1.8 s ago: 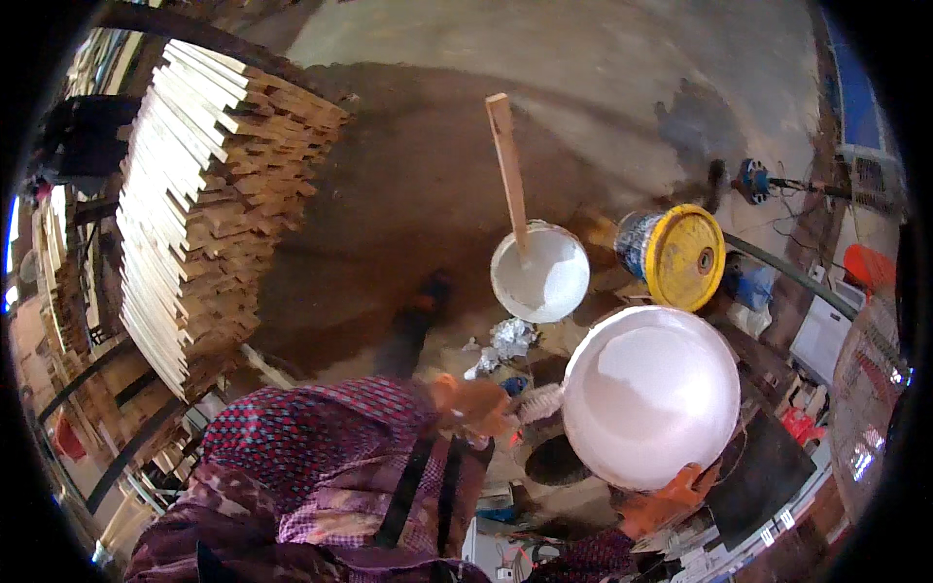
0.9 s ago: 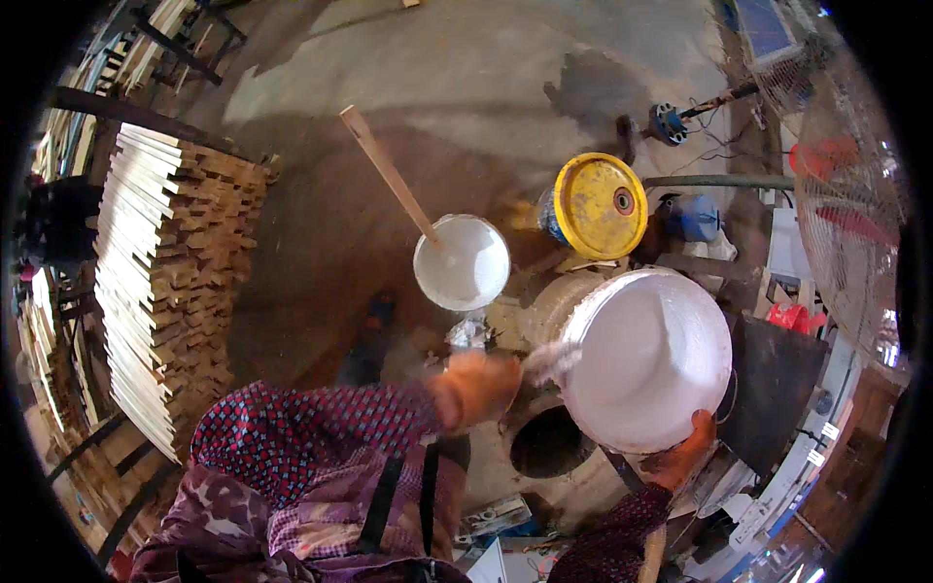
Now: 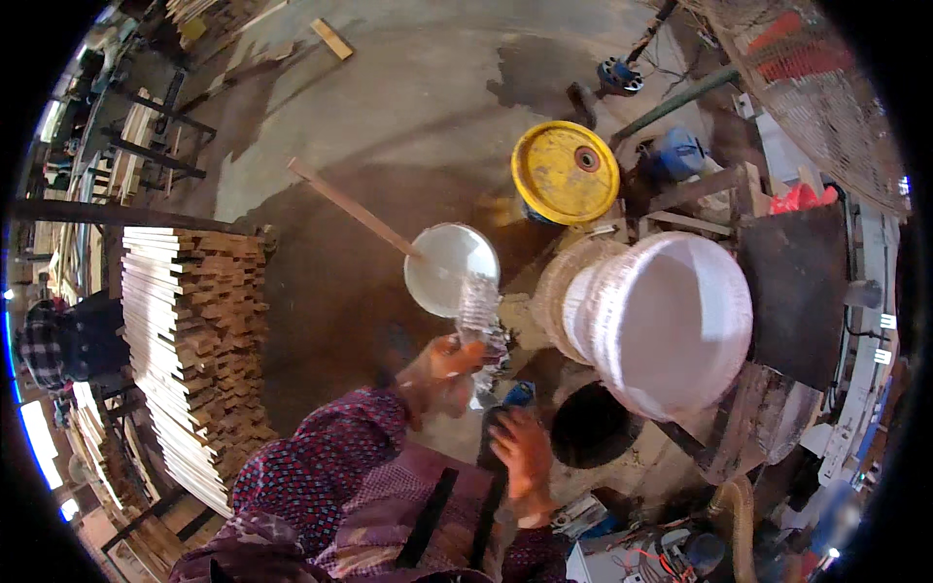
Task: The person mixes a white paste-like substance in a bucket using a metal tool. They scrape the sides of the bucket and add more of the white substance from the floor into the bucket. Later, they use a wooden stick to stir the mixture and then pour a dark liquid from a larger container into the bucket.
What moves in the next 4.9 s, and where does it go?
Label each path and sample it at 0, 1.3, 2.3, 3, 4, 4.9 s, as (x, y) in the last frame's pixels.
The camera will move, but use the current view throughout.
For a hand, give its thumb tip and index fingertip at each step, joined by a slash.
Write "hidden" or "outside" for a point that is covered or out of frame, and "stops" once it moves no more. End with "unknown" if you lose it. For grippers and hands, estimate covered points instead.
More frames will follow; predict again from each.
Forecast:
small white bucket of paste: (450, 270) (459, 274) (425, 393) (443, 449) (492, 467) (514, 469)
paste-coated bristle brush: (477, 309) (437, 263) (447, 378) (448, 427) (480, 484) (512, 494)
long wooden stirring stick: (354, 210) (354, 210) (300, 408) hidden (443, 572) hidden
brown-stained ladle with wooden handle: hidden hidden hidden (572, 466) (572, 466) (579, 447)
left hand: (473, 348)/(487, 355) (421, 299)/(426, 290) (447, 405)/(451, 399) (452, 450)/(458, 442) (477, 503)/(483, 499) (514, 509)/(520, 500)
right hand: (521, 429)/(509, 411) (413, 298)/(418, 296) (410, 422)/(411, 421) (445, 465)/(446, 466) (524, 467)/(529, 462) (570, 456)/(590, 445)

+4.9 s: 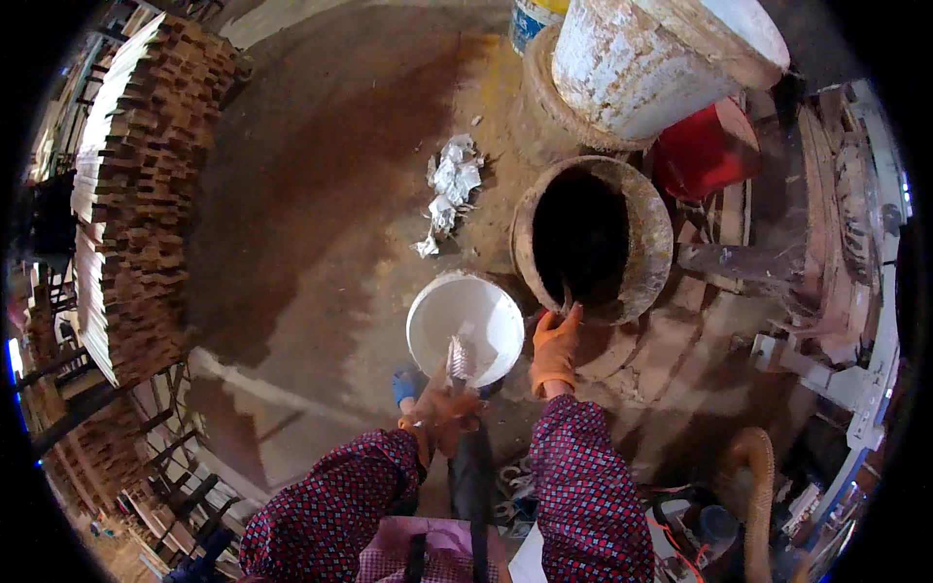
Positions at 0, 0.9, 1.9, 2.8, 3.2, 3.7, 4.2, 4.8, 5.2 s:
paste-coated bristle brush: (458, 361) (476, 334) (448, 354) (442, 364) (442, 361) (444, 359) (438, 354) (453, 352) (456, 352)
brown-stained ladle with wooden handle: (566, 296) hidden (578, 282) (563, 311) (499, 331) (496, 339) (579, 300) (585, 279) (583, 255)
left hand: (459, 386)/(471, 379) (512, 348)/(496, 335) (469, 381)/(460, 374) (468, 391)/(466, 374) (461, 398)/(459, 375) (461, 389)/(463, 381) (460, 383)/(459, 375) (473, 379)/(471, 375) (463, 373)/(472, 369)
right hand: (551, 312)/(581, 301) (589, 253)/(594, 246) (594, 273)/(586, 279) (612, 356)/(601, 358) (508, 381)/(514, 383) (526, 380)/(518, 380) (636, 348)/(620, 348) (587, 268)/(587, 270) (631, 278)/(621, 283)

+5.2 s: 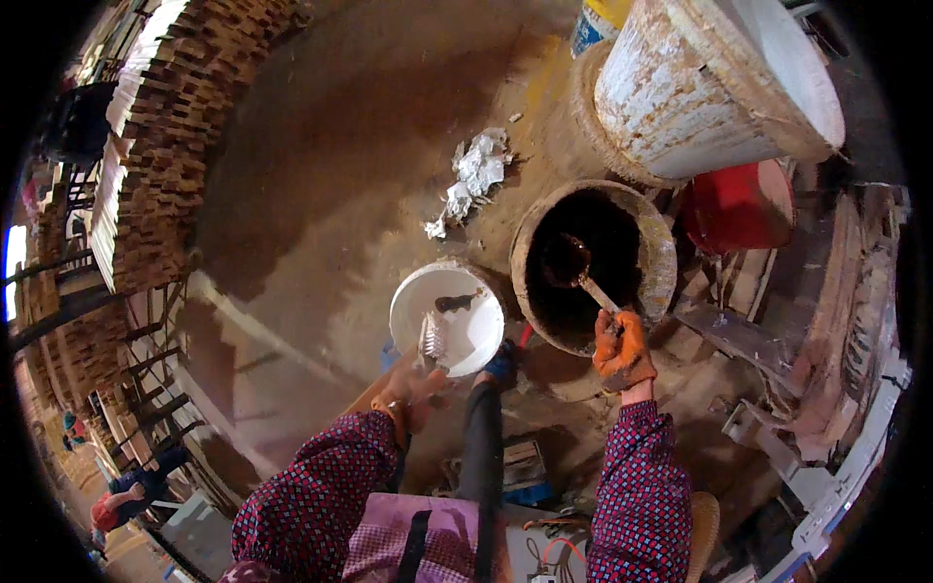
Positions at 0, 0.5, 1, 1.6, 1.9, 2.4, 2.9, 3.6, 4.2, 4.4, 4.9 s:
paste-coated bristle brush: (432, 338) (403, 347) (403, 347) (405, 346) (408, 342) (429, 343) (409, 351) (384, 355) (401, 355) stops
brown-stained ladle with wooden handle: (580, 277) (503, 338) (470, 342) (463, 362) (565, 323) (581, 301) (580, 296) (473, 360) (472, 370) (510, 372) (565, 322)
left hand: (431, 361)/(443, 359) (410, 380)/(413, 374) (412, 383)/(414, 384) (415, 379)/(419, 367) (424, 376)/(423, 353) (441, 373)/(444, 370) (425, 389)/(425, 375) (388, 387)/(398, 389) (403, 390)/(414, 386) (408, 390)/(418, 382) (397, 379)/(414, 385)
right hand: (623, 313)/(612, 315) (542, 393)/(530, 392) (473, 399)/(477, 393) (512, 412)/(491, 407) (605, 387)/(590, 379) (594, 289)/(585, 293) (616, 336)/(608, 334) (494, 403)/(489, 407) (506, 422)/(493, 418) (536, 437)/(526, 433) (551, 352)/(560, 354)

